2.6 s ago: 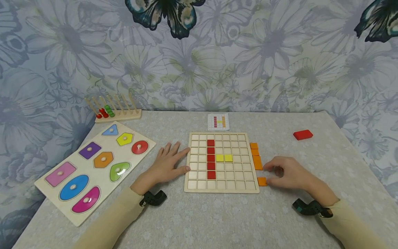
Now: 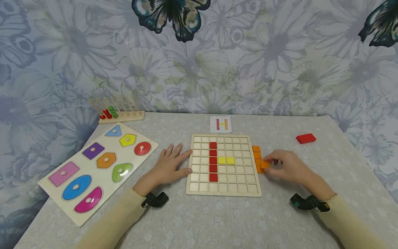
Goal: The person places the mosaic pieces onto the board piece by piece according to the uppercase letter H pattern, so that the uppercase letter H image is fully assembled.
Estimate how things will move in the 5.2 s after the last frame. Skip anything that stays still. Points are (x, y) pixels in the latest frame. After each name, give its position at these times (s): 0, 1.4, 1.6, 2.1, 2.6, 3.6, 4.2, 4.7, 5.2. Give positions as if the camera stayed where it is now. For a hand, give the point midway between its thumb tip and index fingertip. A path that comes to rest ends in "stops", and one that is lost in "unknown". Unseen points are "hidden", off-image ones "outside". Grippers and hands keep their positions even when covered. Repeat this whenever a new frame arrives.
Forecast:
orange square mosaic tile: (265, 165) (243, 141) (243, 141) (241, 143) (238, 146) stops
right hand: (260, 166) (237, 142) (237, 142) (235, 144) (233, 147) (232, 146) (232, 146) (232, 146) (238, 147)

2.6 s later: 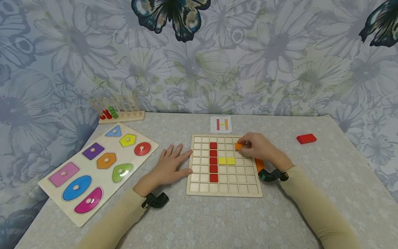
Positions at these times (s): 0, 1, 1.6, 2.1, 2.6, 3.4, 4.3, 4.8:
right hand: (233, 147) (232, 146) (232, 146) (232, 146) (238, 147) (254, 150) (256, 147) (256, 147)

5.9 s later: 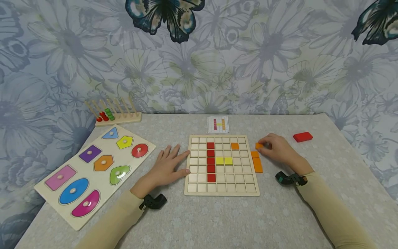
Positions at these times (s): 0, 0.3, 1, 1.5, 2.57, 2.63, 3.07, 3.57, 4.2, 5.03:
orange square mosaic tile: (259, 146) (259, 146) (256, 146) (245, 145) (239, 150) (238, 150) (236, 153) stops
right hand: (254, 147) (254, 147) (250, 147) (239, 147) (233, 151) (232, 152) (230, 153) (230, 154) (230, 153) (250, 153)

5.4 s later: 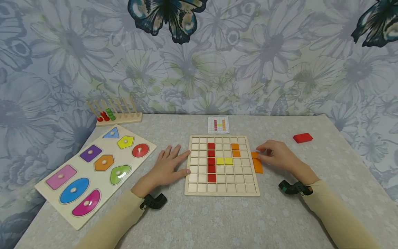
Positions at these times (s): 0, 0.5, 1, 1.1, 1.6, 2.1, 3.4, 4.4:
orange square mosaic tile: (254, 155) (254, 155) (254, 155) (254, 155) (254, 154) (256, 152) (243, 152) (237, 159)
right hand: (253, 154) (252, 155) (249, 155) (250, 154) (251, 155) (251, 154) (237, 153) (233, 160)

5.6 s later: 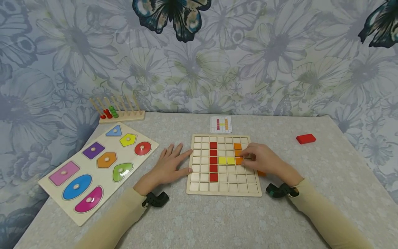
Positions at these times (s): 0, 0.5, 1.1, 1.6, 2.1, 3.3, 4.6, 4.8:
orange square mosaic tile: (259, 164) (259, 164) (259, 164) (260, 161) (260, 161) (248, 159) (241, 166) (241, 167)
right hand: (236, 160) (252, 161) (254, 162) (254, 161) (254, 162) (242, 160) (235, 167) (234, 167)

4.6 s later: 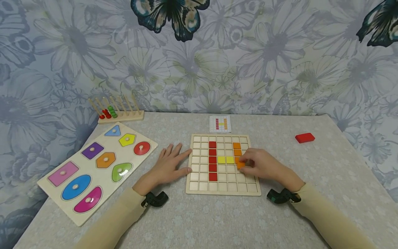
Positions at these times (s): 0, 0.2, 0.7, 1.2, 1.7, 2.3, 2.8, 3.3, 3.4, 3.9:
right hand: (234, 166) (234, 167) (233, 169) (233, 169) (239, 167) (253, 168) (255, 170) stops

